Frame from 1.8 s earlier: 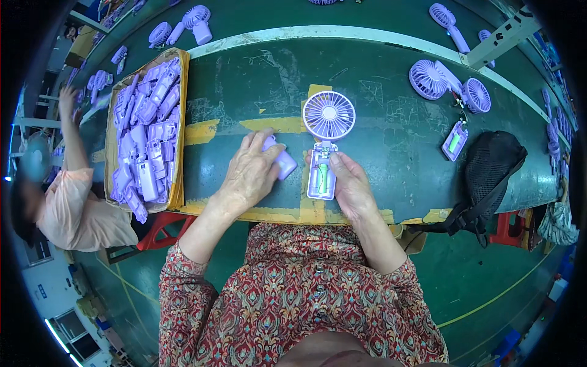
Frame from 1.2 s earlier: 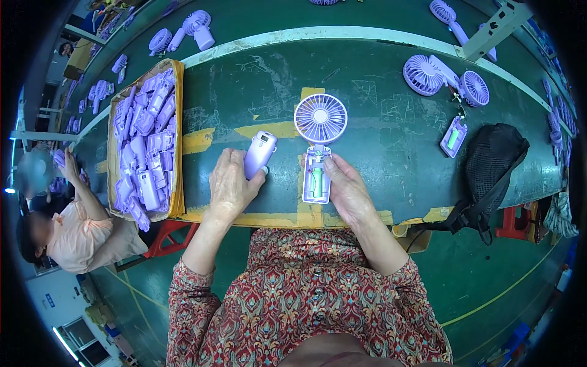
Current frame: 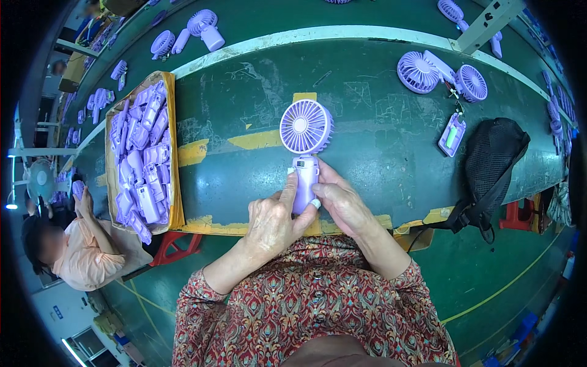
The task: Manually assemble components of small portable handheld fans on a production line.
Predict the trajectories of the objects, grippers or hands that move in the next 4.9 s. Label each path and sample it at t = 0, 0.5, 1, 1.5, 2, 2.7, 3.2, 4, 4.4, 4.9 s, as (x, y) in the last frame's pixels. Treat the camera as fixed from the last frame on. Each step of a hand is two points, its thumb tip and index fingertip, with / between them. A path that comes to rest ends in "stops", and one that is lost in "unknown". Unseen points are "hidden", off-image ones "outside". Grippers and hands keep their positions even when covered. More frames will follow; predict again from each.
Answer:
purple handheld fan: (305, 154) (316, 156) (327, 154) (287, 20) outside stops
purple handle cover: (305, 183) (311, 184) (318, 184) (277, 40) (319, 11) stops
purple handheld fan: (169, 44) (169, 44) (169, 44) (169, 44) (193, 29) (209, 10) (262, 101) (298, 190) (291, 183) (290, 180)
left hand: (310, 208)/(289, 174) (315, 200)/(299, 184) (318, 198)/(312, 190) (281, 50)/(271, 44) (232, 9)/(213, 9) (210, 9)/(210, 12) (267, 75)/(282, 74) (293, 190)/(299, 158) (293, 165)/(297, 148) (296, 164)/(303, 155)
right hand: (314, 188)/(304, 157) (320, 173)/(311, 159) (325, 172)/(317, 156) (380, 68)/(381, 62) (349, 60)/(346, 58) (307, 102)/(304, 100) (288, 173)/(286, 144) (310, 189)/(305, 190) (301, 197)/(296, 196) (305, 187)/(302, 190)

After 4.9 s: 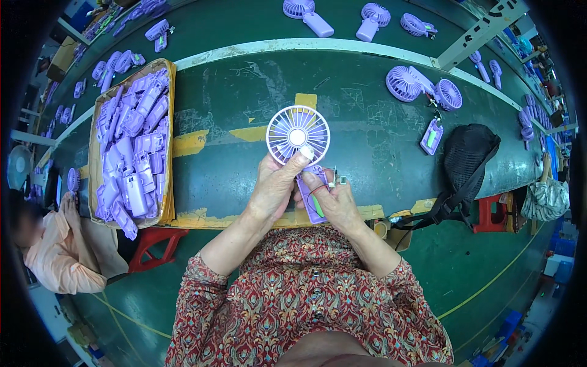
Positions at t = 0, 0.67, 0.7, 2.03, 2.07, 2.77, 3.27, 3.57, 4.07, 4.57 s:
purple handheld fan: (305, 161) (316, 150) stops
left hand: (303, 152)/(306, 147) (319, 169)/(320, 161) (317, 167)/(318, 160) (303, 167)/(300, 165) (303, 167)/(301, 165) (304, 173)/(315, 160) (305, 179)/(318, 165) (305, 181)/(319, 164) (306, 182)/(318, 164) (306, 177)/(319, 160)
right hand: (308, 176)/(301, 181) (318, 163)/(311, 167) (319, 159)/(310, 164) (328, 153)/(313, 160) (328, 154)/(313, 160) (324, 160)/(310, 162) (318, 173)/(309, 160) (319, 171)/(310, 161) (318, 173)/(309, 162) (320, 167)/(309, 160)

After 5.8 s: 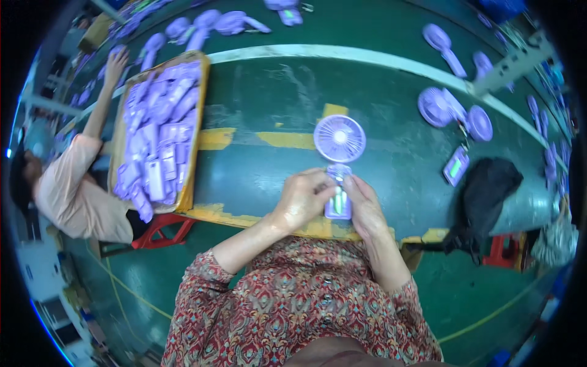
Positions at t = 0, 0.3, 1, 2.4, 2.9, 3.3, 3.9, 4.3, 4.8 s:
purple handheld fan: (339, 164) (335, 167) (344, 158) (357, 156) (364, 155) (358, 157) (366, 166) (359, 163) (363, 145)
purple handle cover: hidden hidden (202, 70) (341, 183) (347, 183) (344, 185) (342, 193) (340, 189) (344, 171)
left hand: (337, 189)/(334, 186) (333, 186)/(335, 176) (207, 84)/(200, 73) (332, 202)/(323, 169) (338, 207)/(325, 173) (338, 209)/(325, 176) (341, 207)/(336, 203) (340, 207)/(335, 196) (346, 182)/(344, 179)
right hand: (349, 178)/(338, 173) (353, 182)/(346, 173) (348, 180)/(341, 170) (348, 183)/(339, 163) (345, 188)/(337, 164) (338, 181)/(336, 166) (349, 183)/(345, 164) (349, 182)/(343, 165) (355, 161)/(347, 152)

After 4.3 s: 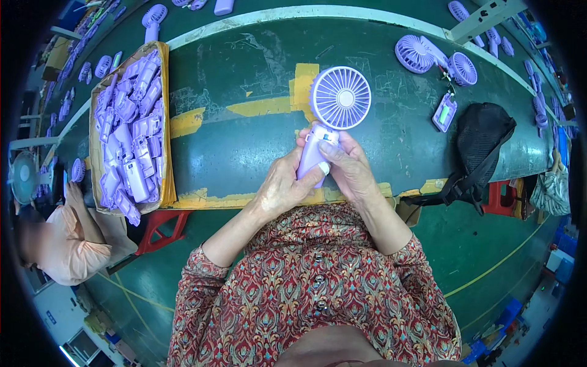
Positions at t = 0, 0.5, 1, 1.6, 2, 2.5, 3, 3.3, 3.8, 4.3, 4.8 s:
purple handheld fan: (330, 125) (330, 103) outside outside outside outside stops
purple handle cover: (316, 154) (316, 135) (161, 5) outside outside outside stops
purple handheld fan: (187, 3) (187, 3) (187, 3) outside outside (281, 67) (280, 84) (283, 97) (294, 110) (279, 118) (289, 131)
left hand: (322, 170)/(315, 158) (323, 143)/(321, 140) (172, 15)/(159, 20) (151, 8)/(141, 12) outside (278, 41)/(264, 22) (282, 80)/(263, 48) (275, 97)/(259, 63) (276, 122)/(268, 82) (259, 109)/(250, 71) (287, 109)/(275, 81)
right hand: (325, 143)/(317, 124) (328, 118)/(318, 111) (324, 73)/(322, 67) outside (254, 23)/(264, 19) (290, 132)/(293, 120) (309, 124)/(312, 94) (315, 131)/(330, 108) (335, 114)/(332, 120) (316, 140)/(316, 144) (306, 162)/(302, 152)

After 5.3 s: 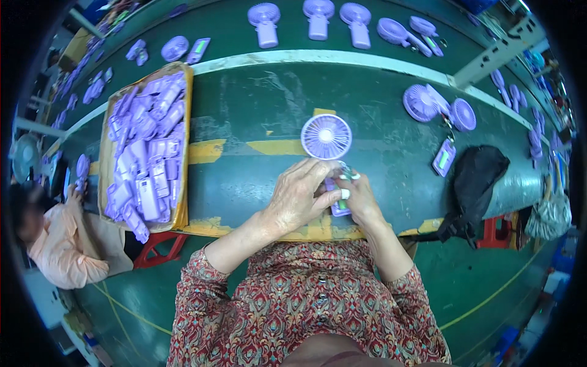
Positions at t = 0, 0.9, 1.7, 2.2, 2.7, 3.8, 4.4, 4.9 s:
left hand: (334, 187)/(334, 162) (312, 175)/(311, 168) (316, 177)/(315, 175) (320, 181)/(317, 177) (318, 184)/(330, 170) (314, 198)/(315, 196) (327, 188)/(325, 181) (298, 179)/(297, 159)

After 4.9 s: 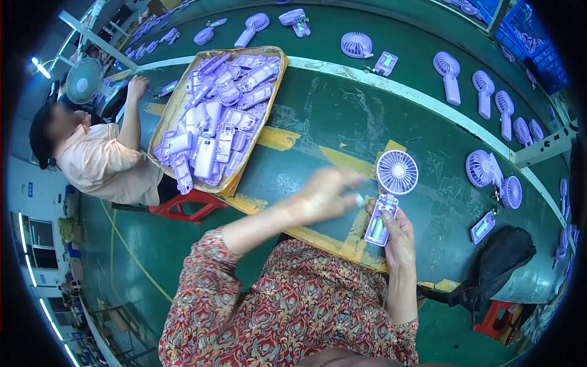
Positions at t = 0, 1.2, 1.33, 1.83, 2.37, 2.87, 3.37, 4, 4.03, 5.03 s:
purple handheld fan: (390, 195) (392, 193) (393, 192) (390, 196) (390, 191) (386, 192) (382, 190) (381, 194) (382, 194) (415, 193)
purple handle cover: hidden hidden (216, 83) (350, 164) (349, 183) (354, 198) (367, 212) (369, 215) (369, 215) (391, 211)
left hand: (353, 196)/(359, 178) (237, 102)/(219, 77) (222, 83)/(207, 67) (362, 160)/(358, 156) (331, 179)/(354, 168) (350, 214)/(343, 190) (366, 228)/(361, 194) (363, 235)/(359, 198) (363, 235)/(360, 198) (387, 224)/(378, 214)
right hand: (385, 211)/(381, 200) (389, 209)/(386, 198) (389, 207)/(385, 197) (385, 212)/(382, 200) (387, 206)/(383, 194) (382, 208)/(379, 195) (380, 213)/(377, 193) (375, 216)/(378, 194) (374, 213)/(379, 194) (409, 205)/(402, 187)

